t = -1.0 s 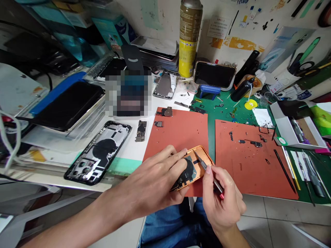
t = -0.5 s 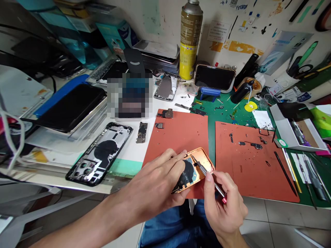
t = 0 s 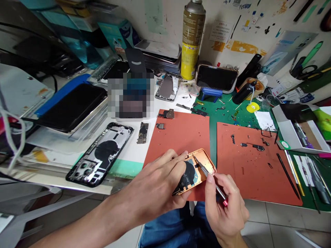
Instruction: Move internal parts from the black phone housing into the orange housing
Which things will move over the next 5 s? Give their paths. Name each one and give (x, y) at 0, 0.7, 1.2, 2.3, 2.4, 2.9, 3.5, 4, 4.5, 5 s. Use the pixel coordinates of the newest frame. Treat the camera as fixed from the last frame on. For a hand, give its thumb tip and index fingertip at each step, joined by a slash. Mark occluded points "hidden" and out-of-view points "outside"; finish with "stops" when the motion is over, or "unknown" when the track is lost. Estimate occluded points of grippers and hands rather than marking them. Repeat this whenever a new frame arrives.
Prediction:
left hand: (184, 182)/(190, 173) (183, 182)/(191, 172) (183, 182)/(189, 170) (182, 186)/(187, 177) (182, 185)/(188, 173) (180, 183)/(183, 178) (178, 181)/(181, 180) (183, 183)/(186, 176) (184, 182)/(193, 162) (185, 182)/(188, 173)
right hand: (209, 178)/(215, 176) (211, 176)/(215, 174) (210, 176)/(211, 178) (207, 177)/(206, 180) (210, 177)/(208, 182) (212, 176)/(207, 190) (213, 180)/(208, 190) (214, 182)/(216, 185) (207, 181)/(207, 181) (205, 181)/(206, 180)

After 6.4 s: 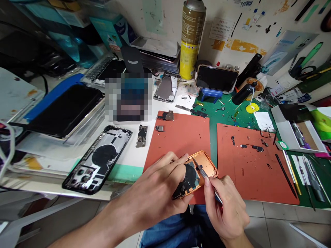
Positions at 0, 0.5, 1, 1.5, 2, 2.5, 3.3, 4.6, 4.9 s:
red-capped precision screwdriver: (209, 183) (210, 184) (229, 197) (242, 208) (201, 194) (201, 194) (198, 191) (203, 193) (287, 229)
left hand: (184, 187)/(189, 179) (184, 187)/(188, 182) (187, 188)/(188, 178) (181, 201)/(180, 177) (183, 198)/(180, 180) (181, 198)/(180, 179) (181, 198)/(178, 182) (182, 197)/(181, 175) (183, 199)/(185, 173)
right hand: (207, 181)/(207, 178) (207, 185)/(207, 181) (220, 188)/(226, 188) (236, 201)/(243, 203) (200, 195)/(201, 196) (199, 193)/(199, 194) (197, 194)/(196, 194) (203, 199)/(201, 202) (296, 232)/(295, 234)

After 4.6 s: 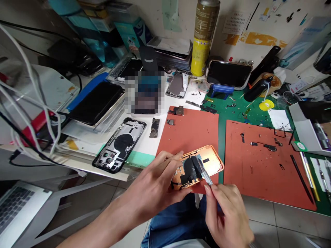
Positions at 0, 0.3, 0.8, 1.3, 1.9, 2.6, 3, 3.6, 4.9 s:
red-capped precision screwdriver: (209, 182) (295, 226) (264, 202) (218, 163) (210, 151) (210, 150) (211, 150) (216, 152) (226, 162)
left hand: (188, 184)/(189, 165) (190, 187)/(193, 163) (188, 162)/(196, 159) (182, 166)/(193, 158) (182, 168)/(193, 157) (183, 169)/(194, 155) (183, 168)/(195, 153) (183, 167)/(194, 154) (183, 168)/(194, 156)
right hand: (208, 188)/(206, 189) (305, 229)/(304, 232) (245, 194)/(244, 198) (207, 159)/(208, 172) (198, 149)/(201, 161) (198, 148)/(200, 161) (198, 149)/(200, 161) (202, 150)/(204, 161) (212, 158)/(215, 173)

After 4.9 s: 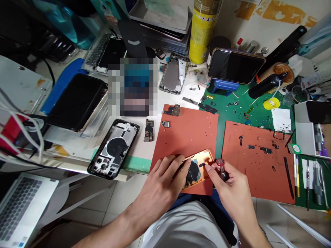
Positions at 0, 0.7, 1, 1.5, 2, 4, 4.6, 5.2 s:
orange phone housing: (192, 171) (193, 170) (193, 170) (193, 171) (192, 171) (207, 197) outside (198, 245)
red-capped precision screwdriver: (221, 168) (221, 168) (221, 167) (222, 168) (221, 168) (236, 215) (252, 243) outside
left hand: (179, 172)/(190, 162) (180, 173)/(192, 162) (181, 173)/(192, 160) (182, 175)/(190, 161) (182, 173)/(192, 161) (203, 226)/(186, 190) (175, 218)/(200, 169) (160, 228)/(187, 170)
right hand: (208, 165)/(210, 176) (209, 164)/(211, 176) (209, 164)/(210, 176) (209, 164)/(210, 176) (208, 163)/(210, 175) (223, 214)/(206, 196) outside/(204, 228) outside/(206, 246)

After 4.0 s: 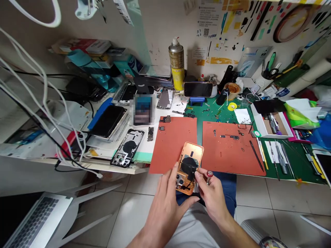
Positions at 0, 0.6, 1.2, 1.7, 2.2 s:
orange phone housing: (189, 168) (183, 191) (179, 187) (181, 173) (183, 155)
red-capped precision screwdriver: (209, 177) (213, 183) (216, 197) (218, 173) (209, 147)
left hand: (188, 190)/(173, 162) (161, 158)/(181, 147) (153, 160)/(172, 147) (158, 169)/(165, 152) (173, 165)/(171, 147)
right hand: (197, 172)/(191, 172) (195, 183)/(187, 185) (198, 193)/(191, 203) (203, 168)/(201, 180) (195, 146)/(200, 151)

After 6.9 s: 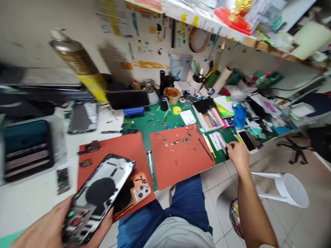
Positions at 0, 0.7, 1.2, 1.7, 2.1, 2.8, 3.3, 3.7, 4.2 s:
black phone housing: hidden (114, 189) (128, 185) (149, 180) (155, 178) (155, 179) (155, 179) (154, 179) (151, 181)
metal tweezers: hidden hidden (225, 178) (195, 194) (199, 195) (198, 195) (197, 196) (203, 194) (194, 183)
right hand: (228, 145)/(229, 146) (228, 132)/(231, 131) (215, 167)/(216, 158) (183, 192)/(177, 190) (180, 187)/(173, 187) (180, 186)/(174, 187) (179, 187)/(172, 189) (185, 187)/(179, 185) (180, 186)/(174, 185)

